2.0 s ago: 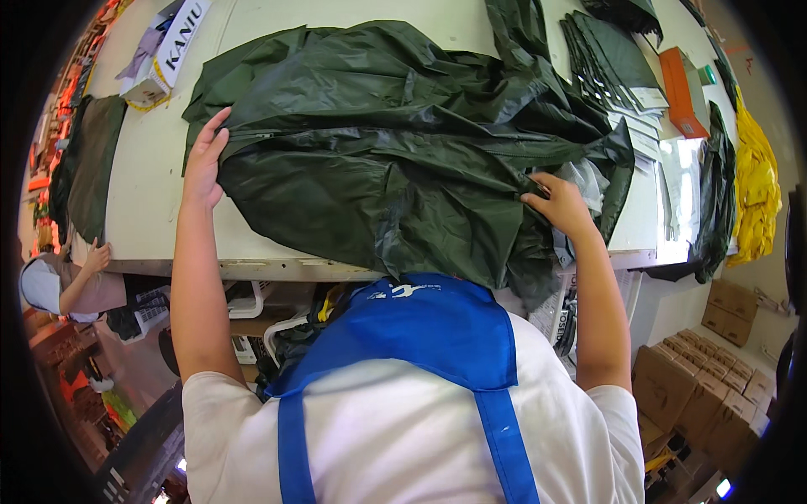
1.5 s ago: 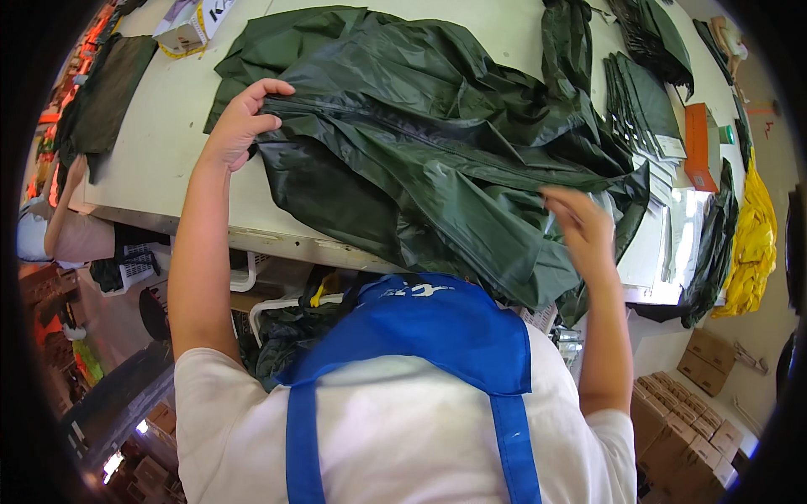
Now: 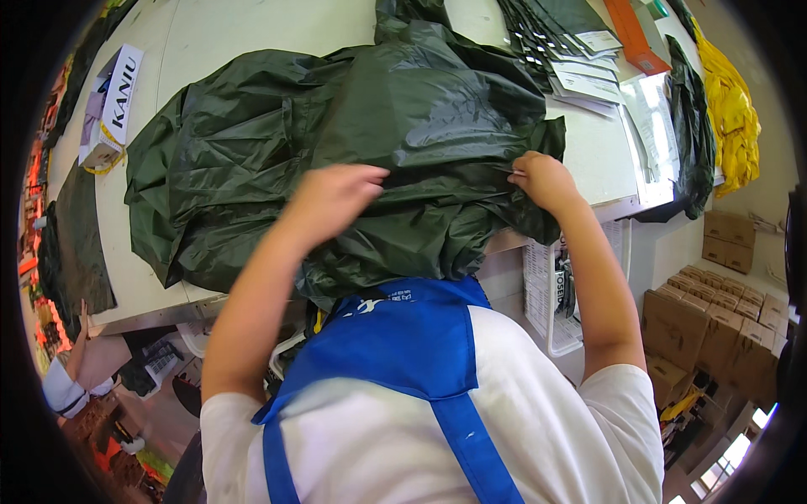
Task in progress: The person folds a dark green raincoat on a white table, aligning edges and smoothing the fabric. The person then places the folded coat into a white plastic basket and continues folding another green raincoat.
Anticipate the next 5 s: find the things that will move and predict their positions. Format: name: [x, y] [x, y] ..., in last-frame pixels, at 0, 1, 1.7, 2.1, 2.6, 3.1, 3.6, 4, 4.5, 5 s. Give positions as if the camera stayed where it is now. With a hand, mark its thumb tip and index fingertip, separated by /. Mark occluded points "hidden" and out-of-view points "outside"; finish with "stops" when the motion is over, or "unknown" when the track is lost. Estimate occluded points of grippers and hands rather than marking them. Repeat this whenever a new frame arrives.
dark green raincoat: [353, 164] [366, 153] [331, 160] [326, 163] [318, 172] [285, 187] [301, 184] [277, 202] [262, 210] [265, 208]
small thread snips: [516, 173] [531, 136] [400, 173] [384, 159] [387, 158] [386, 181] [293, 269] [290, 259] [277, 232] [282, 238]
left hand: [357, 179]/[360, 160] [434, 173]/[416, 172] [279, 189]/[275, 184] [284, 189]/[280, 185] [282, 194]/[274, 190] [265, 272]/[263, 263] [271, 180]/[288, 183] [228, 228]/[208, 203] [240, 256]/[199, 220] [250, 263]/[211, 232]
right hand: [514, 182]/[518, 169] [523, 152]/[528, 147] [408, 173]/[399, 163] [380, 173]/[384, 162] [387, 175]/[394, 163] [381, 196]/[385, 181] [301, 266]/[284, 261] [299, 255]/[271, 255] [270, 246]/[267, 235] [279, 245]/[275, 238]

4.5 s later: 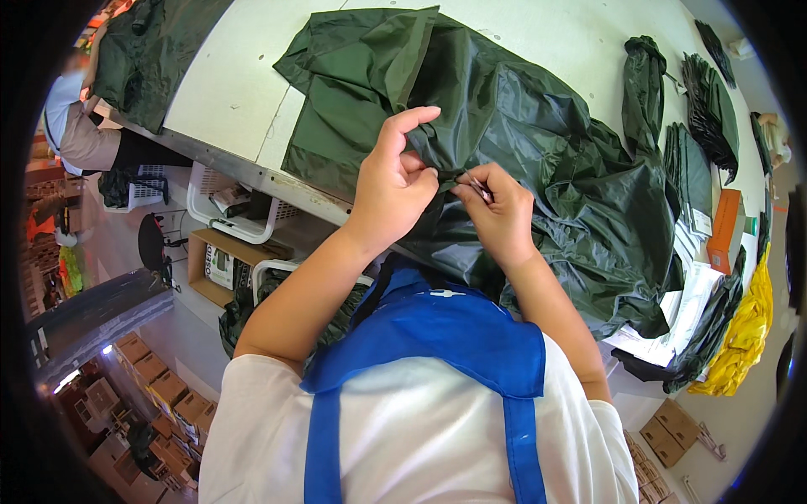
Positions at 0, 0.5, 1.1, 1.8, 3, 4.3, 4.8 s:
dark green raincoat: [492, 164] [492, 166] [486, 175] [481, 147] [460, 173] [445, 146] [487, 105]
small thread snips: [478, 189] [478, 197] [619, 262] [690, 306] [714, 304] [751, 291] hidden
left hand: [428, 177]/[426, 112] [432, 191]/[431, 134] [311, 162]/[323, 147] [310, 43]/[287, 19] [301, 136]/[299, 128] [186, 67]/[194, 43] unknown
right hand: [458, 193]/[467, 183] [467, 199]/[474, 191] [614, 317]/[614, 323] [691, 307]/[684, 300] [713, 287]/[712, 279] [749, 277]/[749, 267] unknown

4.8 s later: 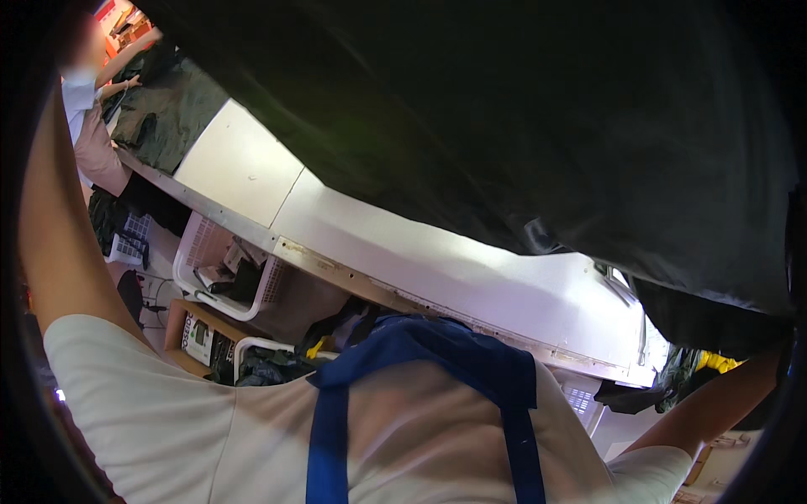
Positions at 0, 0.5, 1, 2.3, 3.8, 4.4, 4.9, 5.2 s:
dark green raincoat: [455, 193] [488, 157] [448, 206] [473, 234] [473, 234] [491, 237] [513, 228] [497, 233]
small thread snips: hidden hidden hidden [636, 348] [641, 294] [625, 328] stops

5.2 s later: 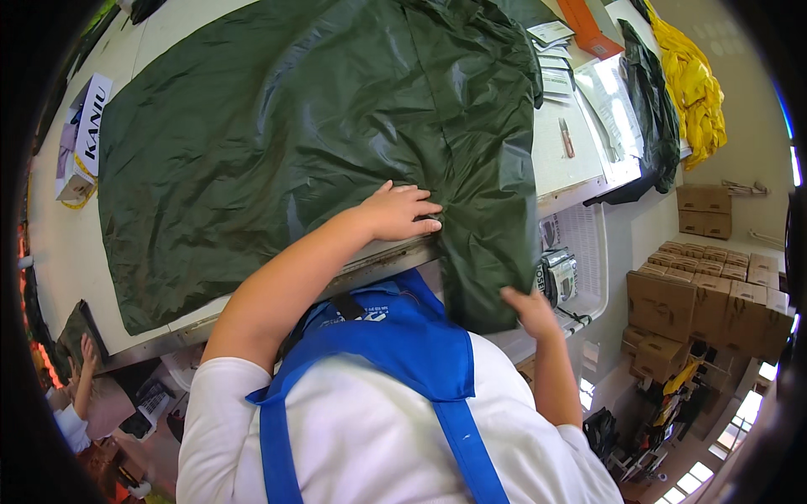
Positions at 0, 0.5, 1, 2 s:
dark green raincoat: [334, 132] [334, 151] [311, 152] [332, 163]
left hand: [435, 233]/[437, 206] [432, 269]/[444, 229] [430, 249]/[443, 229] [393, 279]/[386, 273]
right hand: [513, 292]/[510, 279] [518, 378]/[513, 371] [270, 252]/[270, 202] [538, 128]/[529, 123]

